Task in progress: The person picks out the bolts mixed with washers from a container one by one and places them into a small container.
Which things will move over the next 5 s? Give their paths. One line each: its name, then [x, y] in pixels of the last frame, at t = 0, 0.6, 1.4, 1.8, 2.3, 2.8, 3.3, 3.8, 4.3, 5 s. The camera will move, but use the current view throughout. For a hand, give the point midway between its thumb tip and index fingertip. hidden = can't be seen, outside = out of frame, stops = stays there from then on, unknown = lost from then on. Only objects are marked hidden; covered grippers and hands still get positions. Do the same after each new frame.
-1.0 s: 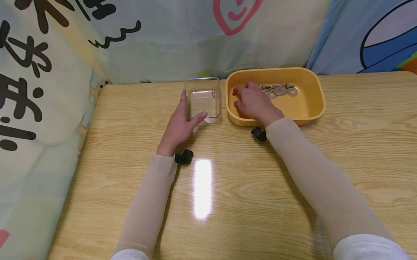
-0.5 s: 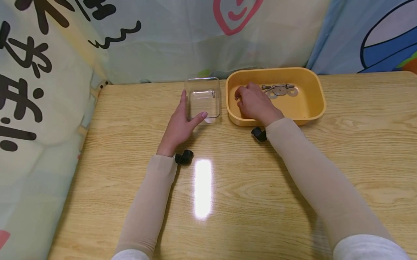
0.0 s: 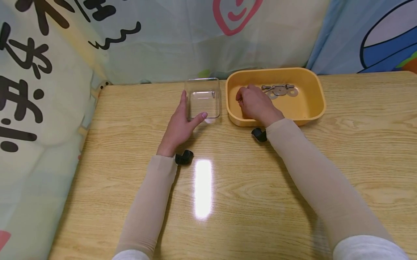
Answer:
small short silver bolt: hidden hidden hidden [240, 95] [241, 96] [240, 95] [233, 96] [224, 101] [216, 106] [213, 111]
right hand: [251, 104] [252, 104] [251, 100] [251, 99] [251, 99] [250, 98] [243, 100] [235, 104] [228, 109] [223, 113]

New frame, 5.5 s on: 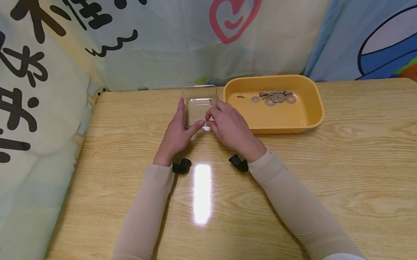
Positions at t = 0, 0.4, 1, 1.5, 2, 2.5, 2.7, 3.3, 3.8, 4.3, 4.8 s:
right hand: [221, 122] [222, 123] [221, 123] [221, 123] [226, 118] [231, 115] [235, 113] [242, 107] [252, 103] [260, 100] [267, 99]

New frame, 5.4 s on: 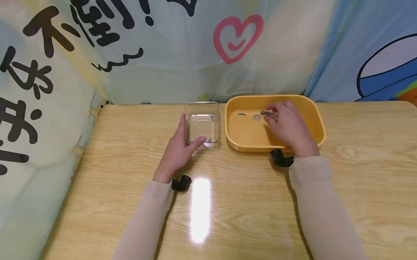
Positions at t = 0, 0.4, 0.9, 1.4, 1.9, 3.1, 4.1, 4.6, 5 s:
long thin silver bolt: [268, 114] [268, 115] [267, 115] [267, 118] [264, 119] [261, 119] [248, 116] [237, 121] [228, 124]
right hand: [276, 115] [276, 115] [276, 118] [277, 120] [275, 122] [276, 120] [264, 117] [252, 121] [244, 125]

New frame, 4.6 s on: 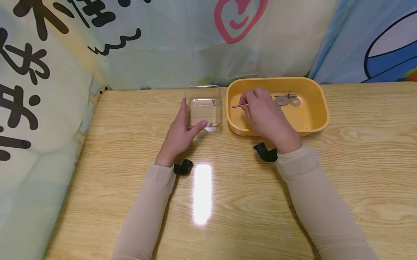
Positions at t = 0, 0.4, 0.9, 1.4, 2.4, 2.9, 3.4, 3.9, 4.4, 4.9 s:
long thin silver bolt: [239, 106] [231, 110] [228, 111] [221, 114] [210, 118] [209, 121] [209, 120] hidden hidden hidden
right hand: [255, 107] [247, 110] [244, 112] [238, 114] [229, 116] [229, 116] [227, 118] [229, 114] [240, 108] [249, 101]

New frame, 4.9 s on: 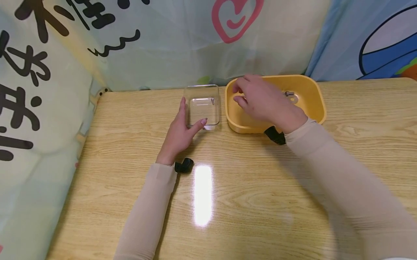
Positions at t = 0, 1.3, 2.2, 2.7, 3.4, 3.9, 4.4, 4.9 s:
right hand: [247, 99] [265, 88] [271, 101] [272, 101] [272, 103] [274, 103] [273, 101] [272, 98]

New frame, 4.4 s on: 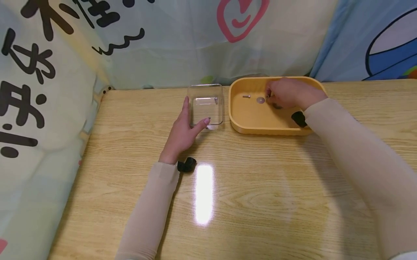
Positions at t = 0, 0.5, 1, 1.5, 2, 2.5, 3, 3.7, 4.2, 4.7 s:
thick silver hex bolt: [268, 95] [269, 91] [268, 93] [267, 90] [262, 92] [256, 95] [247, 98] [235, 104] [227, 106] [217, 110]
right hand: [277, 101] [276, 98] [277, 99] [276, 96] [273, 98] [267, 100] [259, 103] [248, 108] [240, 110] [231, 114]

